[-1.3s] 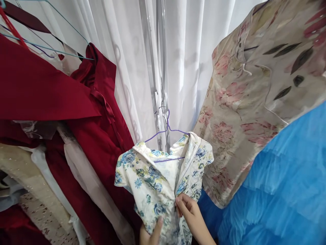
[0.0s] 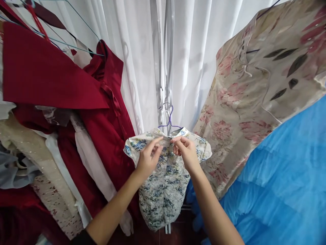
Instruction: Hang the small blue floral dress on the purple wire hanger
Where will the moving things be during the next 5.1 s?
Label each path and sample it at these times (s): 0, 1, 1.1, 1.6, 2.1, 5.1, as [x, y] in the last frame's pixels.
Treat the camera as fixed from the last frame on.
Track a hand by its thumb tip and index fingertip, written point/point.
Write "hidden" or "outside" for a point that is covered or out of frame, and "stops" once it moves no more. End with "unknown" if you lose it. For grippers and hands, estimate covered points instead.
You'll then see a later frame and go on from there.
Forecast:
small blue floral dress: [166, 176] [177, 196] [180, 210] [211, 205] [169, 188] [168, 179]
left hand: [161, 148]/[163, 139] [155, 166]/[158, 167] [177, 169]/[179, 173] [199, 218]/[198, 215] [147, 164]/[148, 165] [147, 184]/[148, 179]
right hand: [174, 141]/[172, 144] [185, 193]/[185, 193] [186, 208]/[181, 191] [209, 177]/[213, 184] [188, 137]/[187, 136] [217, 170]/[213, 167]

